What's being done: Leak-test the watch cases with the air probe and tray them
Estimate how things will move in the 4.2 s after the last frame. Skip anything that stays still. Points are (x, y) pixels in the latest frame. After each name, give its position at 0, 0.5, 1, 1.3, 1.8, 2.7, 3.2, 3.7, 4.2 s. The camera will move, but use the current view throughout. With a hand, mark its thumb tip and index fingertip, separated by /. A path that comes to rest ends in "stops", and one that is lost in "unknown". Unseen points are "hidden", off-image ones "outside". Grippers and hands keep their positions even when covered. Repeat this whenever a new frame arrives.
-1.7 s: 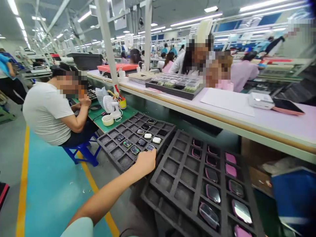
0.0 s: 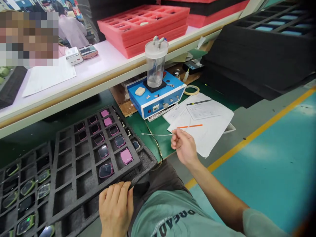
air probe with clear tube: (156, 135) (139, 158) (130, 149) (128, 153) (130, 150) (131, 150) (131, 149) (130, 149) (131, 147)
left hand: (130, 185)/(132, 183) (133, 161)/(128, 160) (127, 162)/(124, 155) (126, 160)/(122, 153) (128, 160)/(124, 153) (129, 159)/(125, 153) (129, 159)/(125, 154) (129, 159)/(125, 153) (128, 158)/(122, 153)
right hand: (177, 129)/(174, 133) (147, 153)/(146, 153) (139, 148)/(138, 147) (138, 151)/(134, 151) (139, 152)/(135, 150) (139, 151)/(135, 150) (139, 151)/(135, 150) (139, 151)/(135, 149) (136, 148)/(132, 147)

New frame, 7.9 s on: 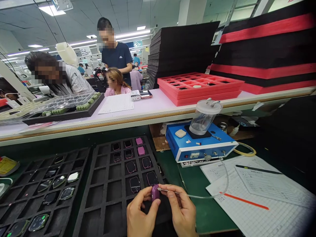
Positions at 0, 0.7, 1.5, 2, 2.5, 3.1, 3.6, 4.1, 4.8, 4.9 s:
air probe with clear tube: (164, 190) (166, 187) (178, 189) (176, 188) (174, 187) (171, 188) stops
purple watch case: (156, 192) (159, 189) (166, 202) (164, 197) (164, 197) (164, 197) (164, 197) hidden hidden hidden
purple watch case: (152, 178) (152, 178) (152, 178) (154, 177) (142, 178) (159, 186) stops
left hand: (156, 198)/(154, 189) (158, 194)/(153, 185) (157, 202)/(163, 195) (158, 178)/(153, 178) (149, 176)/(150, 171) (162, 190)/(159, 180) stops
right hand: (170, 191)/(165, 189) (171, 188)/(165, 185) (185, 189)/(178, 186) (183, 190)/(178, 187) (181, 188)/(175, 185) (175, 192)/(172, 187) stops

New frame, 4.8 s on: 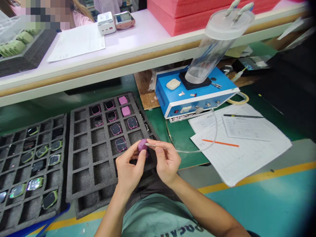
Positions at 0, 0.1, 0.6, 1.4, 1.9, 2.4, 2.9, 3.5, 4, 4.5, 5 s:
purple watch case: (143, 145) (143, 146) (143, 146) (141, 144) (142, 144) (142, 145) (142, 145) (141, 145) (141, 145) (141, 145) (136, 141)
left hand: (144, 151)/(142, 140) (144, 150)/(143, 140) (144, 151)/(143, 140) (143, 149)/(141, 139) (144, 149)/(141, 139) (144, 150)/(143, 140) (143, 150)/(142, 140) (143, 149)/(141, 139) (143, 149)/(141, 139) (143, 150)/(141, 140) (134, 138)/(138, 133)

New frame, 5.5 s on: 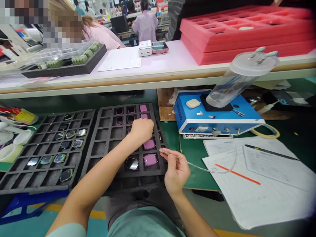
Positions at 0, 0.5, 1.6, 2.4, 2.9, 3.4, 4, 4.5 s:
purple watch case: (147, 132) (153, 147) (156, 148) (156, 148) (156, 148) (156, 149) (156, 149) (153, 151)
left hand: (150, 130)/(150, 128) (153, 151)/(150, 141) (155, 153)/(155, 145) (155, 153)/(155, 145) (155, 154)/(155, 145) (155, 153)/(155, 145) (155, 154)/(155, 146) (152, 156)/(154, 148)

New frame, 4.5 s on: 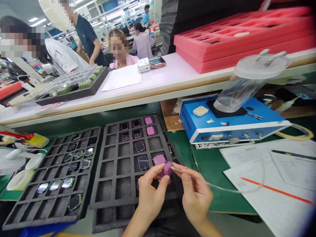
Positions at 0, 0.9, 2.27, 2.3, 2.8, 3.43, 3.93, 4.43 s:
air probe with clear tube: (177, 170) (180, 167) (181, 167) (181, 167) (181, 167) (184, 171) (184, 176) (183, 181)
purple watch case: (168, 169) (169, 165) (168, 166) (169, 165) (169, 166) (159, 146) stops
purple watch case: (150, 130) (150, 130) (150, 130) (150, 130) (150, 130) (155, 130) (158, 134) (169, 172)
left hand: (168, 176)/(168, 166) (169, 172)/(166, 162) (169, 173)/(167, 163) (169, 173)/(167, 163) (170, 173)/(167, 163) (154, 136)/(159, 135) (157, 138)/(155, 132) (165, 180)/(163, 174)

